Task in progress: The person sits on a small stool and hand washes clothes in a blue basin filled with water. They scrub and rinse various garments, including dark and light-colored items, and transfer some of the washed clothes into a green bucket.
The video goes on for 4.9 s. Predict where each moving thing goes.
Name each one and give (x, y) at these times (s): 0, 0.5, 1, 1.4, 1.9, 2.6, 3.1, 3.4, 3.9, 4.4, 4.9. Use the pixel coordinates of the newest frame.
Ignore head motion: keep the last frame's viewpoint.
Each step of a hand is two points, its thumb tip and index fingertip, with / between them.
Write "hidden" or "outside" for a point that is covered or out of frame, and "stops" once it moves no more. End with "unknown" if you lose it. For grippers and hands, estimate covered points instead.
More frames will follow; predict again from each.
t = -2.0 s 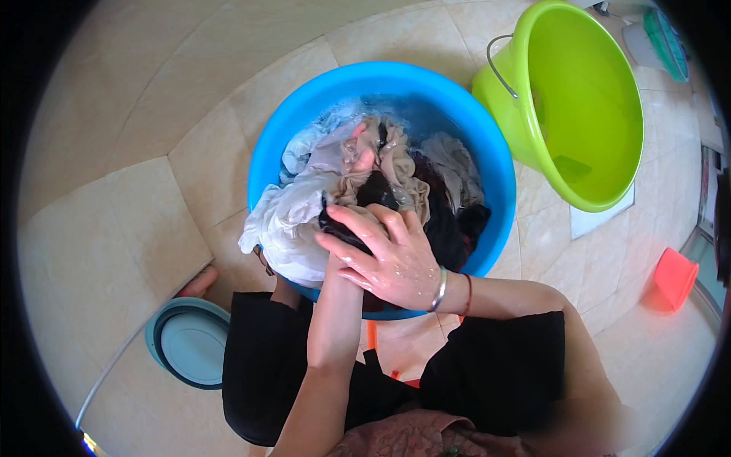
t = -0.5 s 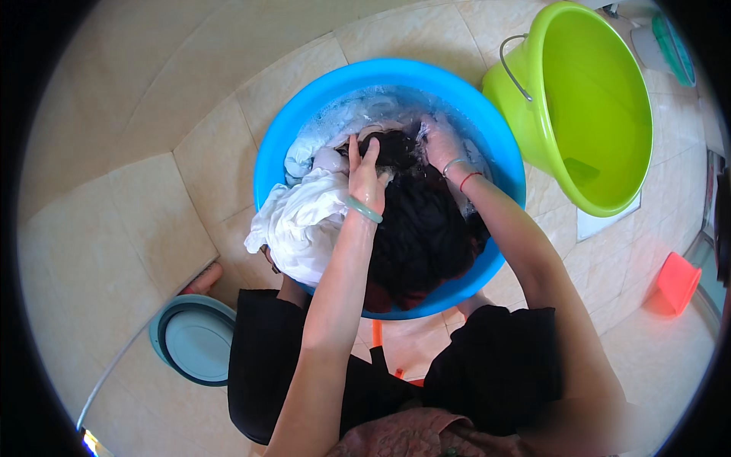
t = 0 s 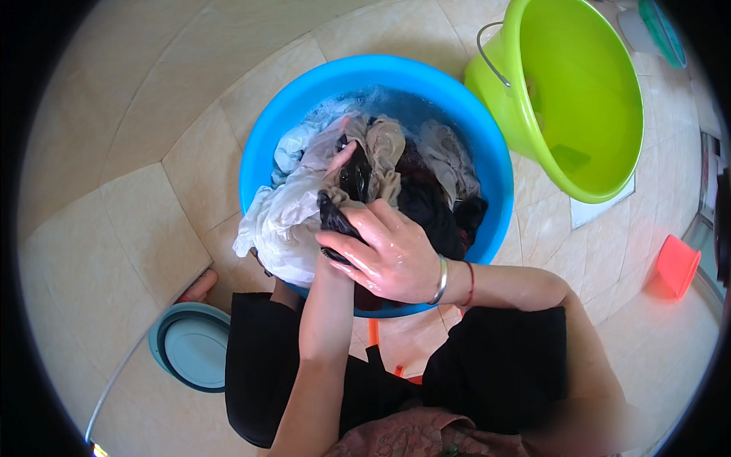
black and beige garment: (365, 174) (368, 168) (392, 166) (378, 146) (374, 172) (361, 169) (393, 166) (366, 133) (356, 172) (360, 167) (360, 184)
left hand: (343, 146)/(367, 135) (329, 150)/(360, 132) (359, 154)/(355, 140) (345, 140)/(340, 132) (351, 133)/(377, 121) (337, 155)/(354, 132) (351, 156)/(359, 147) (316, 145)/(327, 131) (335, 127)/(370, 116) (328, 179)/(344, 156) (327, 183)/(346, 159)
right hand: (343, 267)/(326, 239) (332, 231)/(335, 220) (405, 120)/(413, 116) (406, 149)/(400, 125) (358, 264)/(357, 246) (345, 230)/(342, 209) (399, 121)/(412, 114) (400, 150)/(399, 116) (352, 239)/(348, 221) (334, 239)/(306, 224) (340, 207)/(349, 193)

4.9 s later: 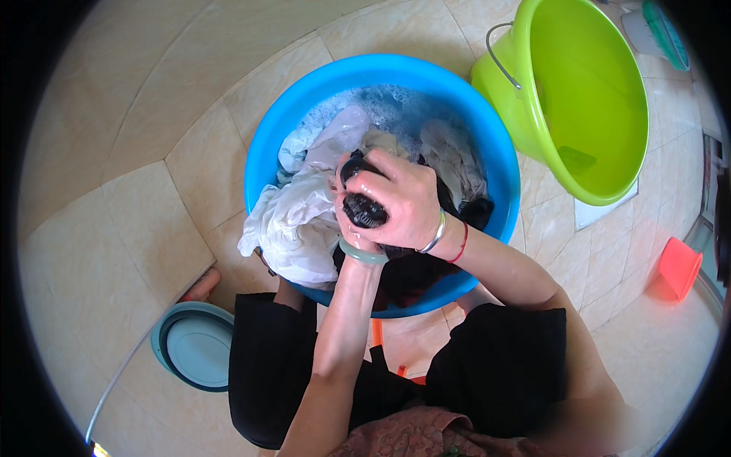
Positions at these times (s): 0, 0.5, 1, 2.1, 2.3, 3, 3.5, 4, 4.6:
black and beige garment: (368, 183) (399, 185) (379, 139) (414, 188) (415, 194) (396, 214) (419, 219) (415, 248) (400, 252)
left hand: (334, 182)/(353, 158) (363, 168)/(373, 161) (352, 139)/(341, 129) (376, 196)/(394, 175) (384, 193)/(397, 171) (344, 191)/(351, 176) (448, 249)/(446, 242) (462, 313)/(463, 303) (445, 294)/(442, 282)
right hand: (349, 207)/(359, 193) (393, 131)/(403, 126) (422, 132)/(414, 114) (443, 131)/(409, 105) (424, 159)/(410, 131) (415, 242)/(423, 187) (433, 174)/(402, 164) (367, 219)/(374, 238) (350, 239)/(368, 239)

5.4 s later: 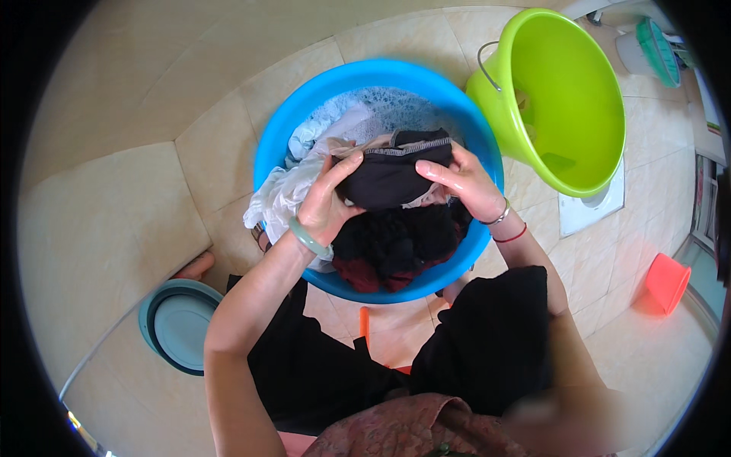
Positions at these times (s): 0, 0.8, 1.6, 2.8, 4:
black and beige garment: (394, 171) (549, 122) (553, 119) (534, 127) hidden
black garment: (400, 236) (400, 236) (400, 236) (393, 231) (540, 263)
left hand: (353, 159)/(363, 153) (566, 97)/(559, 105) (556, 76)/(538, 67) (357, 259)/(355, 208) (433, 236)/(417, 185)
right hand: (424, 163)/(413, 145) (591, 135)/(579, 123) (584, 114)/(585, 104) (395, 209)/(406, 203) (701, 266)/(713, 169)

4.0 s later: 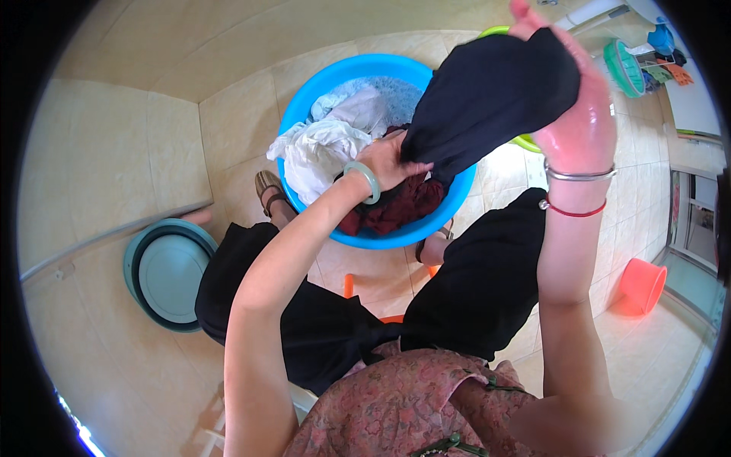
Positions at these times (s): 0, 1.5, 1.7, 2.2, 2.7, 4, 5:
black garment: (485, 97) (395, 112) (381, 107) (389, 106) (382, 105) (381, 107) (386, 119)
left hand: (423, 160)/(412, 130) (383, 131)/(380, 113) (383, 113)/(374, 99) (375, 92)/(388, 87) (365, 99)/(373, 102) (368, 91)/(387, 93) (362, 105)/(369, 108)
right hand: (540, 44)/(522, 15) (396, 124)/(394, 116) (392, 107)/(396, 101) (350, 161)/(358, 141) (359, 125)/(369, 123) (366, 145)/(362, 135) (403, 101)/(408, 103)

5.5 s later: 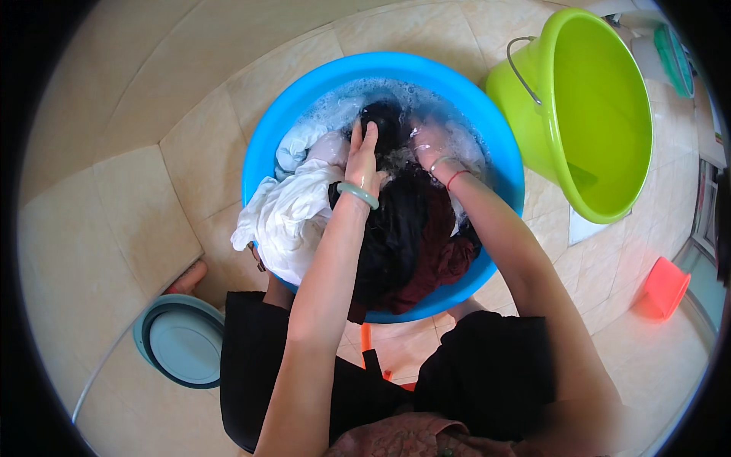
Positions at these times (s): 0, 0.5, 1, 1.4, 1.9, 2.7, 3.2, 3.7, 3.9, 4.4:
black garment: (386, 128) (370, 172) (376, 162) (391, 178) (377, 143) (381, 168) (389, 180) (373, 143) (383, 133) (373, 174)
left hand: (363, 127)/(349, 125) (350, 123)/(374, 109) (348, 140)/(365, 130) (352, 152)/(368, 147) (354, 128)/(346, 127) (335, 134)/(354, 144) (351, 153)/(366, 153) (348, 137)/(343, 130) (356, 125)/(358, 121) (341, 134)/(371, 122)
right hand: (400, 140)/(400, 124) (345, 265)/(347, 252) (335, 208)/(350, 203) (387, 136)/(395, 134) (399, 138)/(401, 119) (328, 236)/(341, 227) (380, 137)/(390, 132) (399, 159)/(395, 131) (393, 146)/(394, 124) (330, 262)/(329, 248)

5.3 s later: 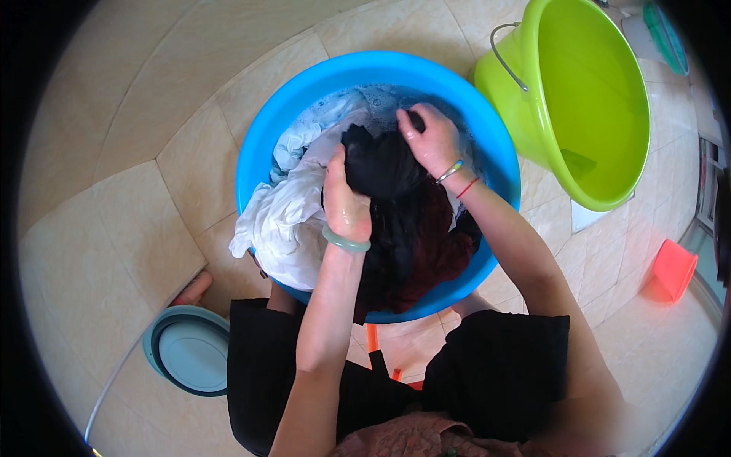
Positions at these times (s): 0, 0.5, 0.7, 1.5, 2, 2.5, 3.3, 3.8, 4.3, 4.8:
black garment: (383, 162) (381, 127) (366, 130) (363, 160) (387, 127) (377, 122) (351, 177) (369, 159) (362, 156) (372, 147)
left hand: (335, 148)/(350, 138) (360, 124)/(357, 114) (343, 133)/(375, 127) (333, 162)/(353, 144) (346, 140)/(349, 128) (354, 149)/(337, 132) (332, 150)/(351, 139) (294, 144)/(320, 127) (322, 165)/(287, 138) (374, 172)/(359, 149)
right hand: (398, 114)/(410, 112) (392, 140)/(397, 115) (352, 216)/(357, 191) (348, 183)/(357, 182) (433, 158)/(434, 155) (402, 131)/(391, 110) (334, 213)/(344, 204) (422, 143)/(410, 134) (417, 153)/(421, 144) (431, 135)/(429, 126)

